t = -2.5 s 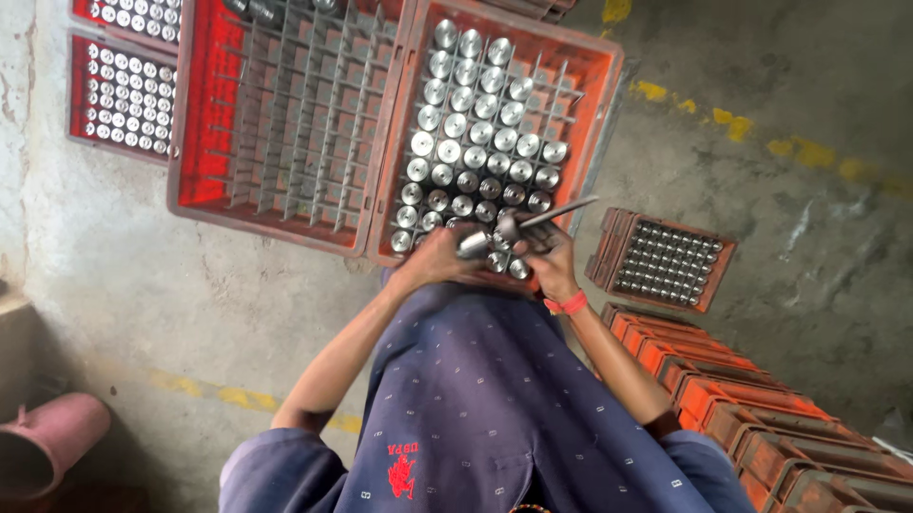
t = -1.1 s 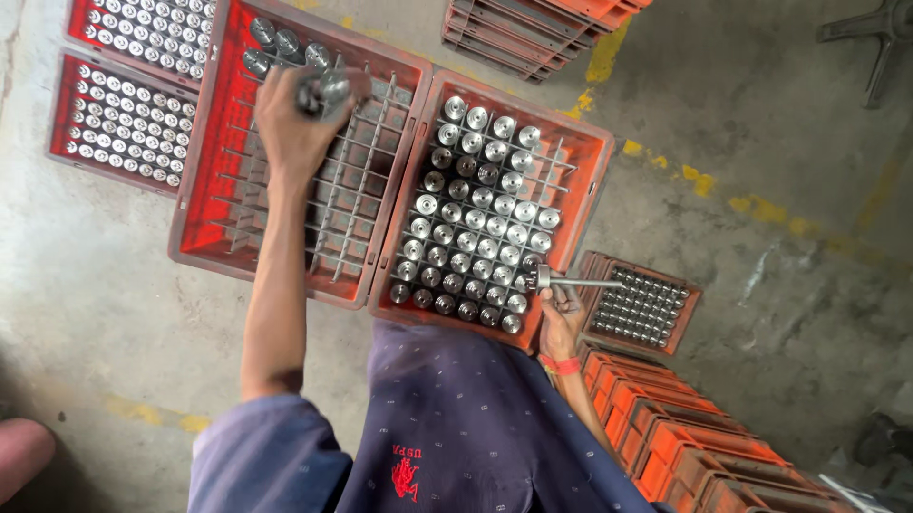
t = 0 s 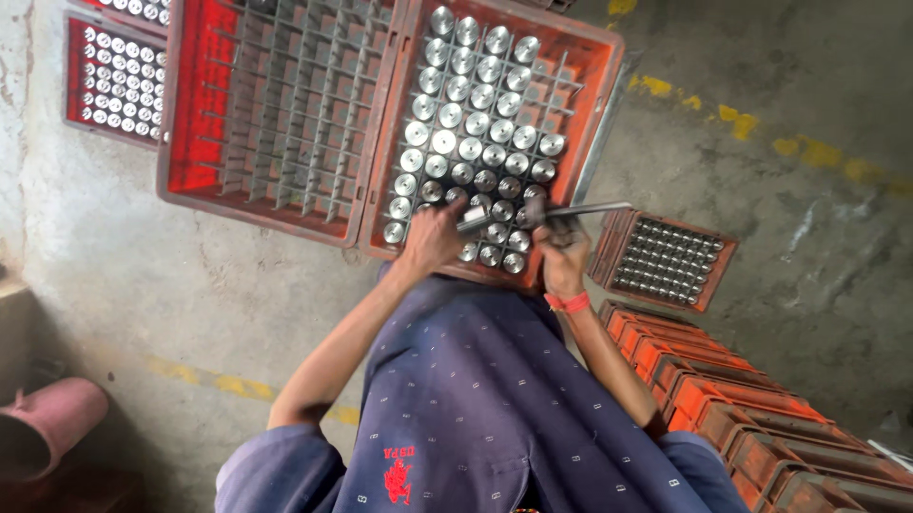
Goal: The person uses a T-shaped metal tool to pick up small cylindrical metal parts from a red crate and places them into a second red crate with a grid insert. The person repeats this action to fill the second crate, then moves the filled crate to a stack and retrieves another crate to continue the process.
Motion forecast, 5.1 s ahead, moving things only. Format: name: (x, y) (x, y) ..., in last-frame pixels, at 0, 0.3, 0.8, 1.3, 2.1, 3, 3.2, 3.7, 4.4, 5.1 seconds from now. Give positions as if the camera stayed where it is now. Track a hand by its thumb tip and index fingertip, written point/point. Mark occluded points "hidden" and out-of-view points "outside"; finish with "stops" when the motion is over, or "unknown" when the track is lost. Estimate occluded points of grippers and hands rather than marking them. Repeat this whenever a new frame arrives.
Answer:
T-shaped metal tool: (568, 211) (607, 203) (584, 216) (570, 211) (517, 222) (600, 207) (593, 212) (591, 214) (523, 199) (576, 203)
small steel cylinder: (472, 218) (528, 122) (534, 111) stops
small steel cylinder: hidden outside outside outside (461, 246) (548, 120) (561, 119) stops
small steel cylinder: outside outside outside outside outside outside outside outside (436, 208) (477, 203)
left hand: (478, 233)/(468, 202) (519, 143)/(530, 108) (346, 55)/(330, 18) (270, 3)/outside (470, 257)/(462, 232) (531, 149)/(559, 121) (469, 134)/(479, 108) outside (449, 215)/(444, 191) (488, 218)/(470, 183)
right hand: (535, 232)/(546, 207) (572, 210)/(586, 195) (554, 231)/(567, 208) (539, 222)/(550, 202) (485, 251)/(493, 220) (567, 215)/(579, 196) (557, 224)/(570, 200) (555, 227)/(568, 208) (493, 225)/(500, 200) (545, 220)/(553, 205)

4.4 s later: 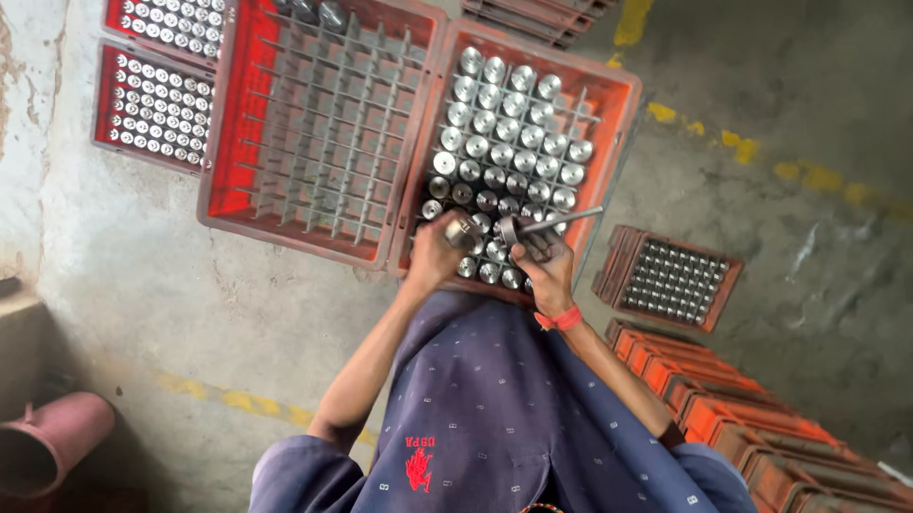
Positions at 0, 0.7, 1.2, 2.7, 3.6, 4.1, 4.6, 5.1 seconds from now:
T-shaped metal tool: (542, 224) (592, 228) (592, 233) (539, 256) (614, 239) (613, 246) (607, 261) (547, 236)
small steel cylinder: (459, 232) (498, 227) (558, 118) (565, 119) stops
small steel cylinder: (332, 16) (332, 16) (332, 16) (484, 277) (584, 132) (589, 126) stops
small steel cylinder: (302, 7) (302, 7) (302, 7) hidden hidden hidden (303, 7) (437, 222)
left hand: (470, 238)/(465, 215) (507, 241)/(490, 207) (536, 135)/(552, 115) (491, 288)/(484, 272) (564, 160)/(579, 138) (326, 45)/outside (321, 8)/outside (459, 224)/(449, 220)
right hand: (514, 248)/(520, 224) (562, 244)/(570, 229) (561, 244)/(569, 227) (512, 282)/(518, 251) (580, 249)/(593, 230) (580, 255)/(590, 238) (575, 275)/(589, 256) (519, 261)/(526, 233)

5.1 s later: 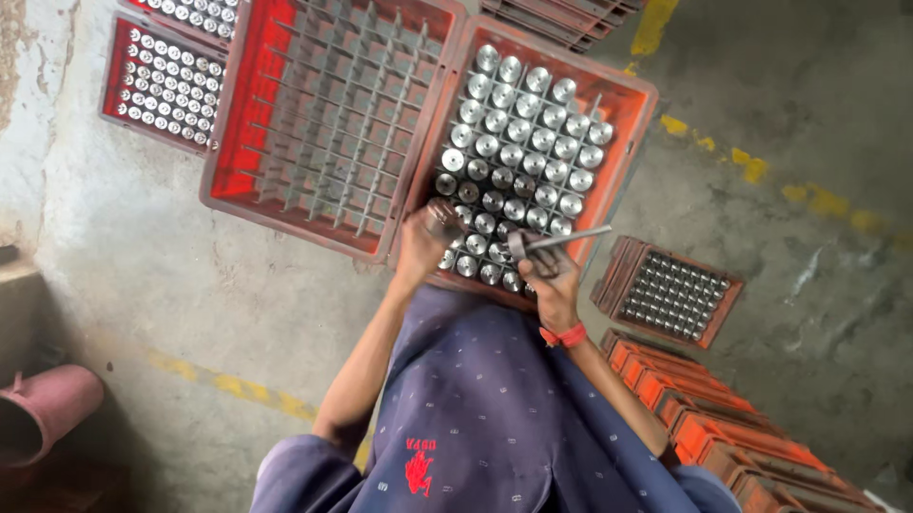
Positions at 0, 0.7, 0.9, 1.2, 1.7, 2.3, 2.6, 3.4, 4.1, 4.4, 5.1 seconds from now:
T-shaped metal tool: (551, 241) (552, 264) (620, 247) (620, 245) (616, 251) (619, 279) (600, 267) (539, 291) (674, 251) (676, 274) (474, 295)
small steel cylinder: (441, 219) (495, 277) (494, 201) (573, 103) (589, 99) (589, 99) (589, 99) (589, 99) (589, 99) hidden hidden
small steel cylinder: outside outside outside outside outside outside (284, 82) (488, 297) (538, 183) (599, 110) hidden
left hand: (462, 223)/(453, 218) (499, 298)/(491, 268) (501, 210)/(487, 188) (554, 123)/(571, 84) (365, 43)/outside outside (323, 106)/(290, 61) (486, 309)/(490, 290) (514, 191)/(516, 182) (585, 126)/(576, 92) (485, 278)/(483, 234)
right hand: (520, 264)/(530, 236) (527, 289)/(532, 260) (583, 252)/(596, 233) (585, 255)/(600, 236) (581, 265)/(592, 243) (586, 287)/(603, 267) (569, 277)/(582, 255) (509, 314)/(517, 281) (631, 250)/(648, 236) (646, 266)/(659, 261) (459, 316)/(468, 319)

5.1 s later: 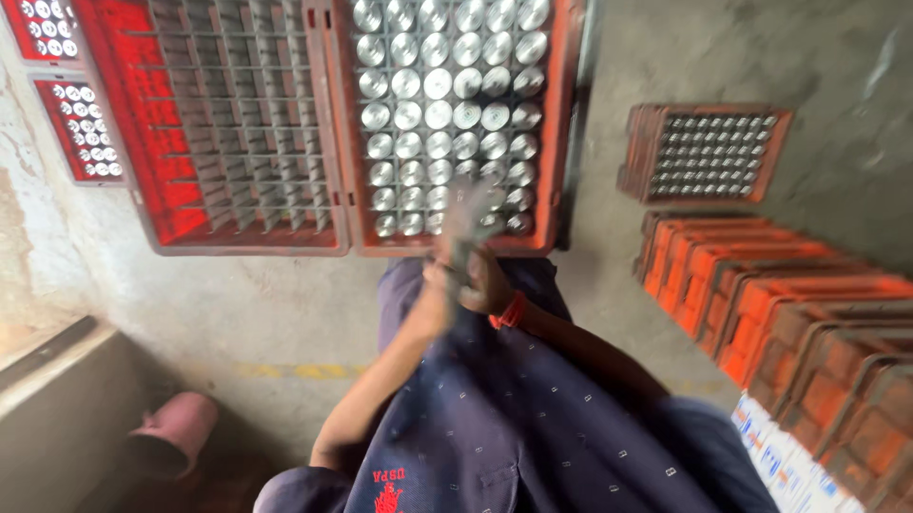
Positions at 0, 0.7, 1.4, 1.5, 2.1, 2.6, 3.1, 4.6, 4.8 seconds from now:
T-shaped metal tool: (459, 249) (458, 242) (626, 196) (625, 188) (634, 217) hidden hidden hidden (718, 254)
orange-red crate with grid insert: (454, 107) (450, 142) (501, 189) (493, 191) (497, 224) (634, 227) (710, 152) (733, 163) (733, 163)
left hand: (444, 243)/(436, 190) (389, 249)/(399, 233) (403, 178)/(380, 182) (401, 179)/(389, 193) (390, 249)/(379, 248) (568, 267)/(555, 255) (671, 134)/(657, 132) (548, 347)/(540, 345) (500, 348)/(495, 349)
right hand: (450, 278)/(462, 276) (430, 221)/(421, 219) (610, 231)/(617, 220) (612, 223)/(623, 213) (626, 226)/(632, 209) (704, 207)/(706, 197) (753, 167)/(770, 169) (687, 233)/(686, 250) (683, 242)/(678, 262)

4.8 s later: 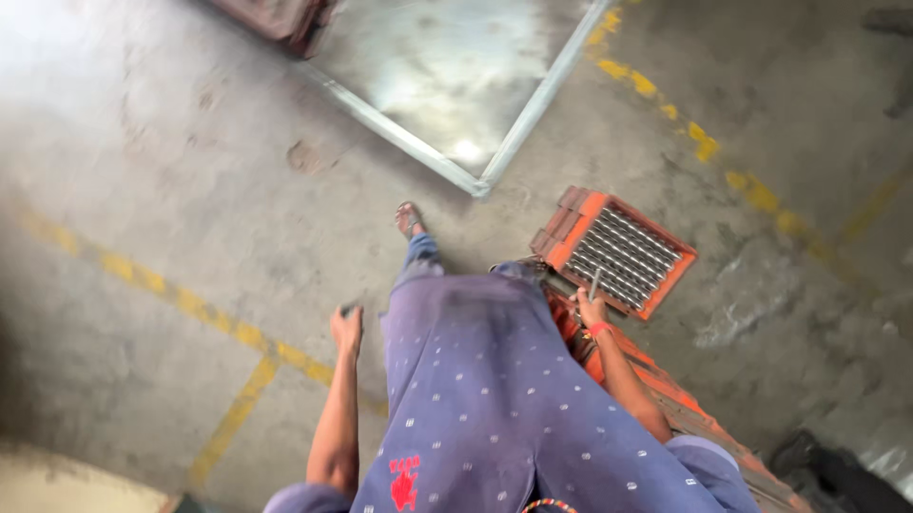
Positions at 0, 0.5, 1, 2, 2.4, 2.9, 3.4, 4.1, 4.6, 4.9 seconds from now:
T-shaped metal tool: (592, 289) (526, 185) outside (555, 123) (559, 114) (546, 109) (176, 126) (61, 16) outside outside
red crate with grid insert: (271, 17) (271, 17) outside (500, 15) (476, 6) (443, 8) stops
left hand: (364, 291)/(358, 294) (349, 178)/(340, 171) (242, 206)/(242, 213) (395, 23)/outside (389, 9)/outside (227, 272)/(215, 288) (51, 90)/(83, 67) outside (2, 21)/(2, 23) outside
right hand: (571, 267)/(558, 286) (510, 141)/(489, 160) outside (532, 100)/(555, 107) (541, 84)/(560, 96) (527, 72)/(518, 78) (152, 116)/(169, 108) (37, 14)/(53, 20) outside outside

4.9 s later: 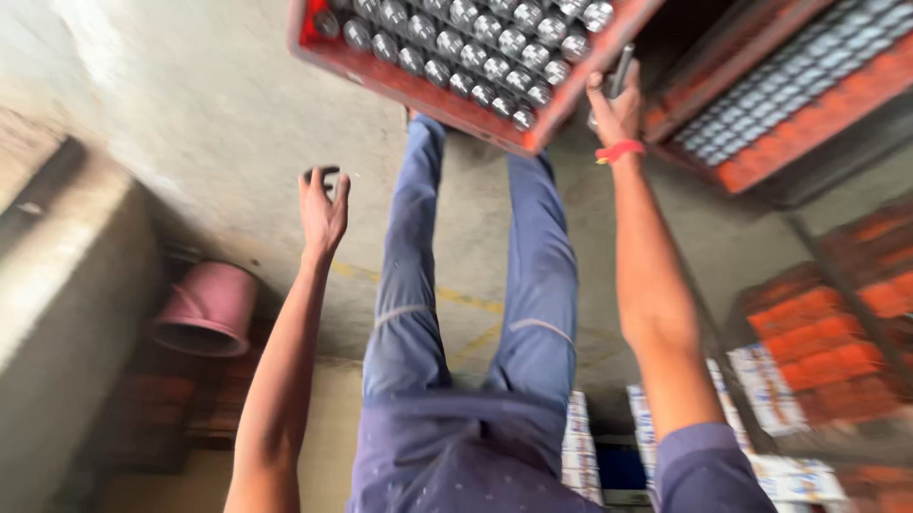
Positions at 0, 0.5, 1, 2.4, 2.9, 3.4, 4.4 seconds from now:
T-shaped metal tool: (618, 78) (559, 142) (542, 169) (739, 449) (768, 458) (810, 459) outside
red crate full of metal cylinders: (464, 43) (465, 44) (479, 68) outside outside outside outside
right hand: (576, 47)/(603, 29) (533, 111)/(542, 107) (517, 129)/(516, 135) (724, 421)/(711, 421) (774, 425)/(765, 415) (817, 467)/(788, 452) outside

